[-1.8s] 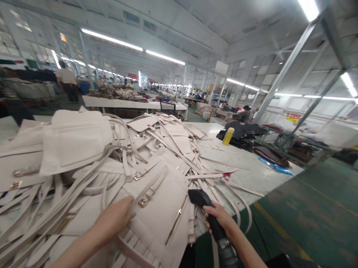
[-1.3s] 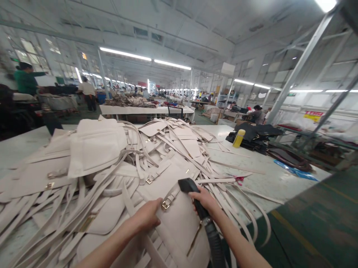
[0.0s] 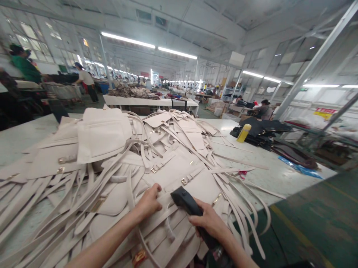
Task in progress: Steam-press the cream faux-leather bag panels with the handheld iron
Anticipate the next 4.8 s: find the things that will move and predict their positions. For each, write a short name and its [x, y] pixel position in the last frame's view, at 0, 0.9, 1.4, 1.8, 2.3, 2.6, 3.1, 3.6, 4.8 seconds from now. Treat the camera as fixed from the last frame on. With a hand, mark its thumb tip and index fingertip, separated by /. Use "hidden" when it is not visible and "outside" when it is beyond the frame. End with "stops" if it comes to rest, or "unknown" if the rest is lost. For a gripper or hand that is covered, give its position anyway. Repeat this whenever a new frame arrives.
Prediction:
black handheld tool with hose: [191, 208] [231, 240] [204, 225] [199, 236] [246, 240] [240, 244] [195, 215] [196, 220] [203, 216]
cream bag panel with straps: [179, 205] [181, 192] [179, 191] [180, 189] [185, 154] [173, 192] [173, 191] [175, 190] [176, 191]
left hand: [158, 208]/[162, 193] [157, 183]/[158, 180] [156, 185]/[157, 181] [161, 181]/[161, 177] [181, 180]/[180, 183] [163, 218]/[169, 215] [164, 216]/[167, 217] [166, 210]/[168, 213] [168, 211]/[185, 206]
right hand: [191, 217]/[185, 200] [234, 260]/[227, 228] [207, 247]/[202, 215] [203, 265]/[196, 228] [246, 261]/[250, 237] outside/[242, 241] [197, 235]/[193, 207] [201, 245]/[196, 213] [204, 232]/[204, 206]

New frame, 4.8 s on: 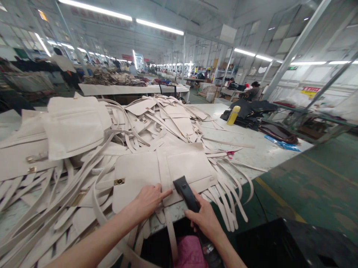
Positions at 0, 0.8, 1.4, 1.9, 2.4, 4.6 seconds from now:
black handheld tool with hose: [189, 197] [178, 179] [158, 160] [242, 187] [221, 186] hidden
cream bag panel with straps: [162, 177] [159, 184] [154, 194] [156, 183] [157, 185] [63, 111]
left hand: [154, 197]/[171, 191] [153, 212]/[155, 215] [145, 228]/[154, 228] [169, 209]/[178, 197] [188, 213]/[202, 188] [96, 99]/[88, 86]
right hand: [188, 212]/[189, 188] [176, 185]/[172, 178] [152, 163]/[153, 158] [235, 186]/[234, 184] [218, 187]/[217, 184] unknown

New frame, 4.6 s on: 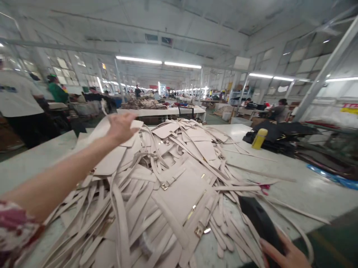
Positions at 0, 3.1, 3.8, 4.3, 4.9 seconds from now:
black handheld tool with hose: hidden [179, 220] [186, 200] outside outside
cream bag panel with straps: [115, 138] [91, 164] stops
cream bag panel with straps: [179, 205] hidden [172, 256] [184, 248] [185, 244]

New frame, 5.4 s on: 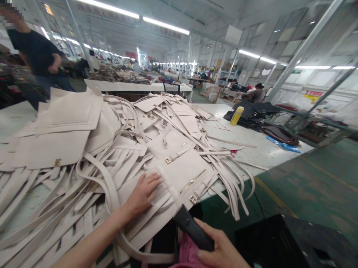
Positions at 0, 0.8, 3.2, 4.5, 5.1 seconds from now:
black handheld tool with hose: [194, 229] [200, 220] [245, 190] [203, 200] [214, 199]
cream bag panel with straps: [167, 186] [168, 185] hidden [179, 174] [179, 174]
left hand: [152, 190]/[161, 183] [150, 178]/[147, 168] unknown
right hand: [202, 257]/[190, 221] [204, 241]/[197, 211] [242, 196]/[242, 182] [208, 211]/[199, 202] [216, 212]/[212, 192]

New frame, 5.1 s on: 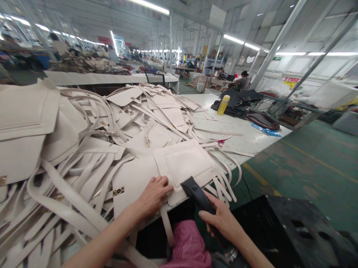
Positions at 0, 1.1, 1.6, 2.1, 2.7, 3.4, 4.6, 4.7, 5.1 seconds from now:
black handheld tool with hose: [200, 197] [186, 216] [179, 202] [223, 186] [226, 166] [216, 165] [155, 153] [159, 151] [182, 167]
left hand: [166, 195]/[172, 193] [154, 197]/[166, 184] [152, 196]/[164, 182] [189, 195]/[200, 177] [191, 197]/[198, 179] [195, 184]/[196, 173] [192, 177]/[196, 170] unknown
right hand: [202, 213]/[199, 190] [192, 231]/[181, 219] [186, 218]/[177, 209] [224, 190]/[222, 186] [222, 162]/[221, 163] [212, 162]/[211, 162] [152, 153]/[153, 153] [156, 151]/[157, 151] [183, 170]/[180, 167]

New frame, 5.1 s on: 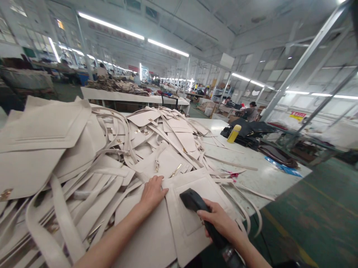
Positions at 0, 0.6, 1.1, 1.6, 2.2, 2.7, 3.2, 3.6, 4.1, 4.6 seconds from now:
black handheld tool with hose: [198, 206] [193, 189] [202, 206] [196, 210] [199, 194] [190, 221] [191, 225] stops
cream bag panel with straps: [171, 216] [173, 212] [173, 216] [172, 218] [170, 216] [167, 232] [166, 239] stops
left hand: [164, 188]/[165, 177] [167, 190]/[175, 177] [171, 188]/[177, 189] [169, 189]/[175, 180] [174, 184]/[173, 186] [149, 222]/[155, 209] [161, 218]/[157, 224] [157, 220]/[157, 223] [157, 225]/[161, 228] [160, 229]/[165, 230]
right hand: [199, 211]/[195, 205] [189, 192]/[187, 185] [203, 218]/[201, 200] [200, 222]/[194, 205] [196, 203]/[199, 188] [190, 239]/[193, 214] [191, 249]/[194, 219] stops

